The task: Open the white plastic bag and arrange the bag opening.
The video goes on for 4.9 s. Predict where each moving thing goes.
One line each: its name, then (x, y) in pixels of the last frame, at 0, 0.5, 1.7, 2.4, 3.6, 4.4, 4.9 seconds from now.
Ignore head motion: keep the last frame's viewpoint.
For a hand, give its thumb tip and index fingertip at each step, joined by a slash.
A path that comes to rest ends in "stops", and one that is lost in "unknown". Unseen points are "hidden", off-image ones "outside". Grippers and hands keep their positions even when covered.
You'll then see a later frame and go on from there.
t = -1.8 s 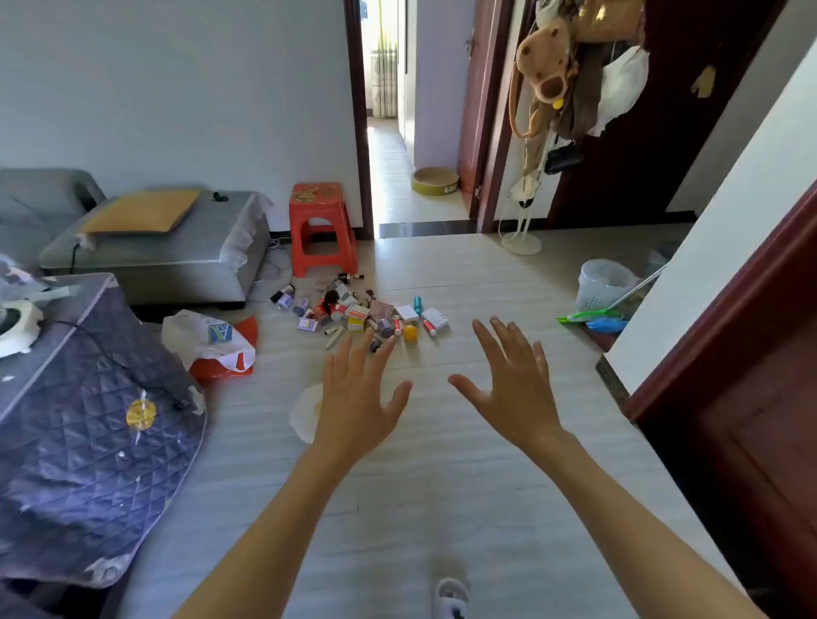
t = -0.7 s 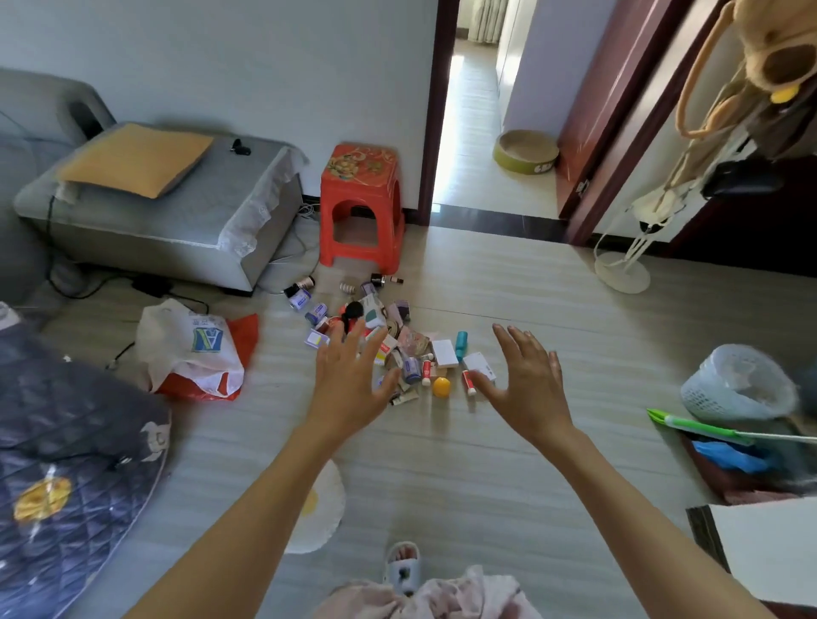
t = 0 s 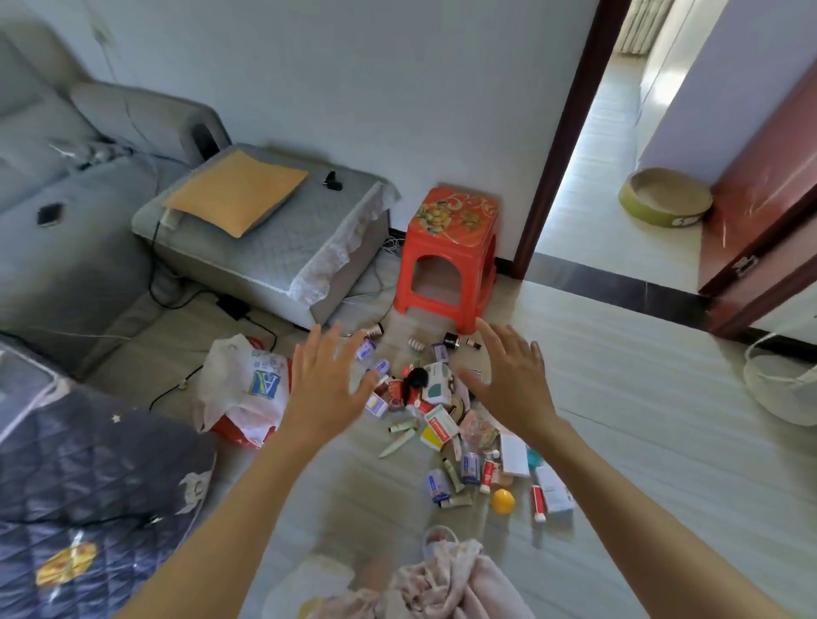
white plastic bag with blue print: (243, 389) (243, 389) (243, 389) (243, 389) (245, 388) (247, 390) (290, 390)
left hand: (374, 368)/(358, 329) (325, 276)/(322, 252) (343, 360)/(345, 338) (282, 394)/(287, 365) (291, 405)/(293, 406) (284, 416)/(288, 417) (318, 367)/(323, 366)
right hand: (456, 362)/(479, 315) (385, 286)/(404, 250) (360, 362)/(364, 339) (328, 390)/(330, 363) (305, 404)/(308, 388) (305, 415)/(311, 402) (315, 380)/(332, 371)

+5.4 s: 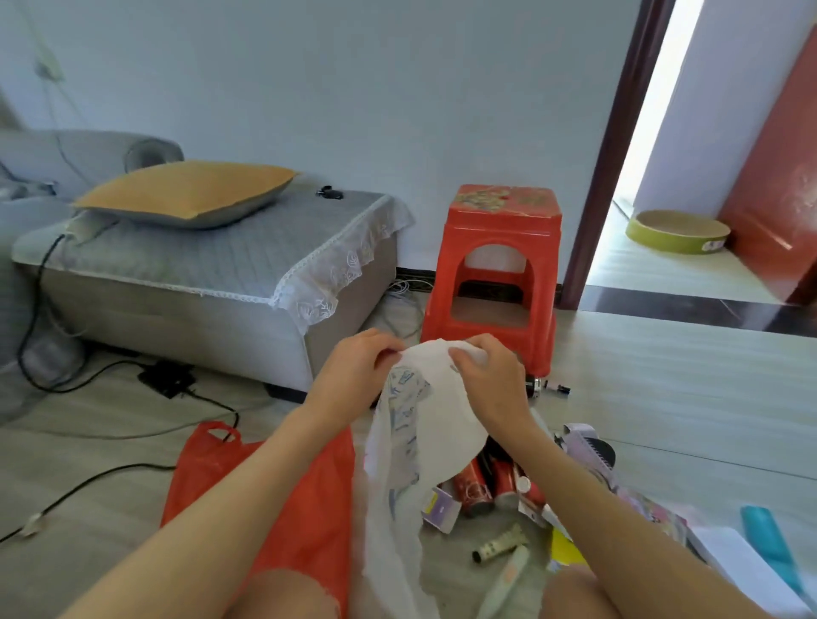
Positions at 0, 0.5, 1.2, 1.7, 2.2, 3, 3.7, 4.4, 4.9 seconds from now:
white plastic bag with blue print: (415, 447) (425, 453) (408, 495) (398, 470) (421, 466) (392, 483) (413, 470) (421, 484) (415, 459)
left hand: (395, 350)/(404, 346) (419, 345)/(434, 346) (434, 396)/(439, 387) (376, 323)/(384, 351) (368, 332)/(359, 320) (360, 336)/(368, 347) (363, 345)/(359, 361) (406, 337)/(403, 347) (380, 338)/(379, 353)
right hand: (454, 346)/(455, 351) (483, 347)/(485, 354) (516, 360)/(513, 353) (424, 372)/(440, 330) (484, 357)/(479, 358) (457, 382)/(453, 387) (485, 358)/(478, 364) (452, 367)/(471, 355) (446, 397)/(475, 385)

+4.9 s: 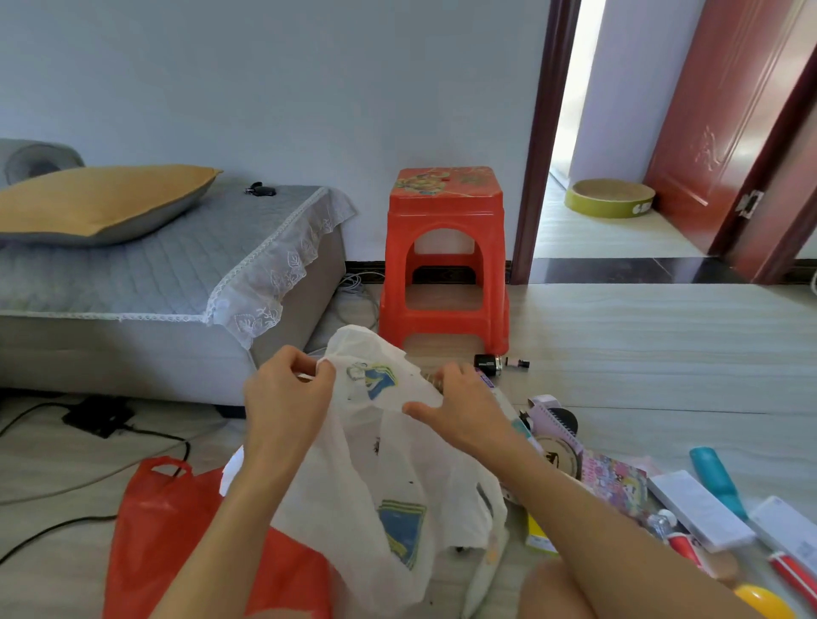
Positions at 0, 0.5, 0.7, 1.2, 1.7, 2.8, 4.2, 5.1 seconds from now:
white plastic bag with blue print: (383, 466) (396, 466) (395, 484) (394, 489) (393, 495) (346, 490) (330, 488) (368, 507)
left hand: (322, 352)/(323, 370) (321, 367)/(318, 382) (315, 385)/(319, 389) (373, 395)/(395, 363) (322, 363)/(344, 365) (267, 378)/(277, 361) (325, 351)/(314, 395) (343, 359)/(330, 346)
right hand: (404, 402)/(434, 383) (430, 355)/(432, 364) (448, 366)/(443, 374) (446, 339)/(449, 375) (457, 371)/(449, 368) (458, 349)/(449, 359) (364, 393)/(392, 345) (409, 367)/(393, 376)

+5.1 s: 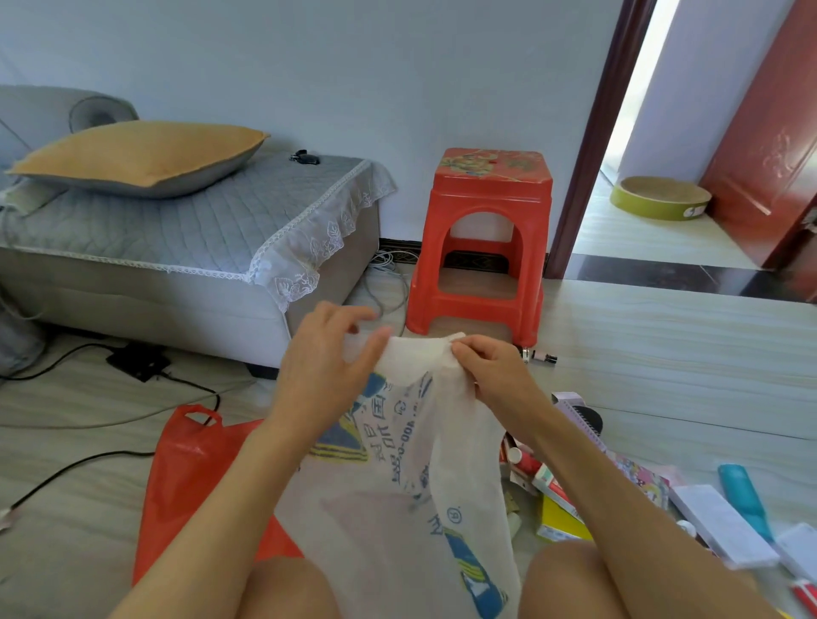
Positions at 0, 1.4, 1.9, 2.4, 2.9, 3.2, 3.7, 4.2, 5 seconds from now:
white plastic bag with blue print: (402, 472) (400, 447) (412, 464) (416, 477) (409, 472) (405, 486) (417, 471) (402, 439) (402, 464)
left hand: (392, 326)/(378, 313) (351, 318)/(351, 326) (314, 325)/(327, 328) (420, 347)/(418, 344) (332, 328)/(350, 330) (327, 335)/(330, 330) (360, 326)/(368, 340) (353, 304)/(359, 330) (339, 346)/(340, 352)
right hand: (451, 343)/(435, 350) (411, 361)/(417, 363) (451, 335)/(464, 341) (456, 321)/(455, 324) (474, 346)/(464, 354) (474, 344)/(471, 354) (470, 338)/(482, 322) (423, 379)/(450, 333) (467, 345)/(460, 354)

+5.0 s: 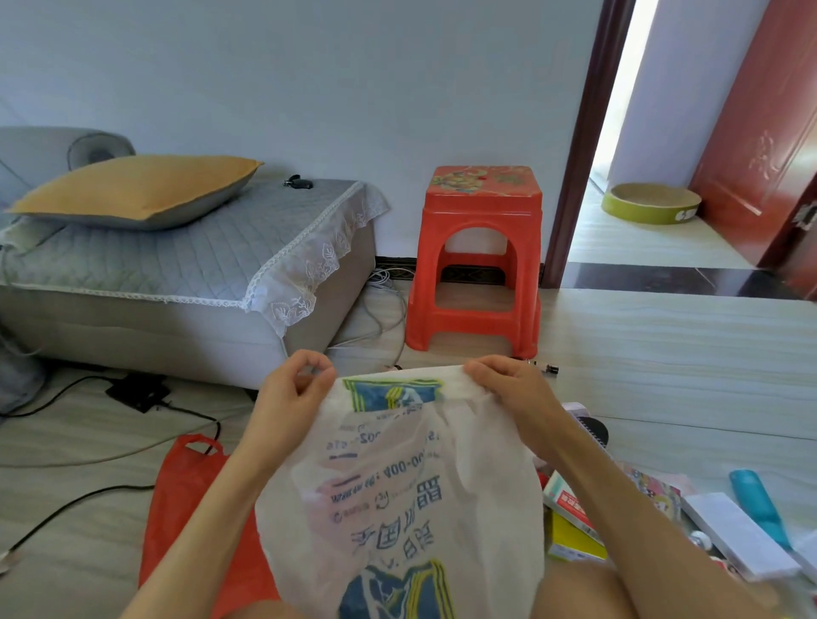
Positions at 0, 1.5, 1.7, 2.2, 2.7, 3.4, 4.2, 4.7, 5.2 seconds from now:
white plastic bag with blue print: (402, 491) (394, 488) (401, 495) (428, 504) (401, 498) (399, 463) (390, 468) (356, 462) (369, 448)
left hand: (334, 372)/(336, 379) (344, 360)/(349, 365) (316, 365)/(322, 372) (409, 387)/(415, 358) (327, 355)/(342, 369) (336, 373)/(346, 362) (334, 396)/(345, 396) (319, 379)/(332, 370) (325, 447)/(301, 414)
right hand: (463, 366)/(456, 375) (434, 364)/(436, 359) (462, 365)/(467, 377) (420, 368)/(421, 373) (439, 383)/(432, 378) (460, 377)/(454, 368) (407, 407)/(420, 365) (401, 412)/(405, 416) (419, 446)/(413, 437)

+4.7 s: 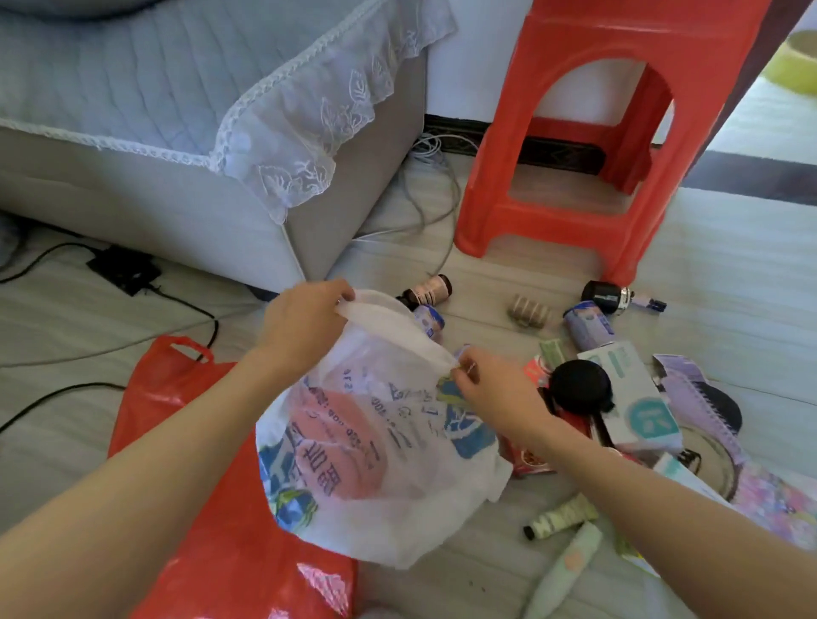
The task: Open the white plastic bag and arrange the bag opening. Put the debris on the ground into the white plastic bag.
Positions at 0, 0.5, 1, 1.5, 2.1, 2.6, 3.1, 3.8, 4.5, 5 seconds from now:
white plastic bag with blue print: (380, 434) (400, 399) (386, 362) (379, 373) (366, 392) (323, 406) (323, 413) (330, 392) stops
small purple carton: hidden (459, 460) (459, 460) (459, 460) (459, 460) (459, 460) (459, 460) (459, 460) (475, 472) (410, 487)
red porridge can: (526, 456) (526, 456) (526, 456) (526, 456) (526, 456) (526, 456) (526, 456) (526, 456) (519, 426) (503, 449)
left hand: (331, 306)/(352, 290) (338, 399)/(305, 349) (258, 347)/(265, 316) (276, 352)/(294, 321) (261, 320)/(276, 296) (221, 346)/(234, 326) (249, 417)/(228, 379) (286, 441)/(288, 391) (444, 504)/(463, 463) (415, 512)/(392, 465)
right hand: (453, 367)/(458, 371) (469, 405)/(462, 394) (452, 392)/(459, 399) (394, 399)/(388, 376) (370, 455)/(370, 420) (402, 387)/(413, 362) (386, 384)/(406, 370) (467, 402)/(468, 377) (507, 456)/(541, 442) (496, 454)/(513, 466)

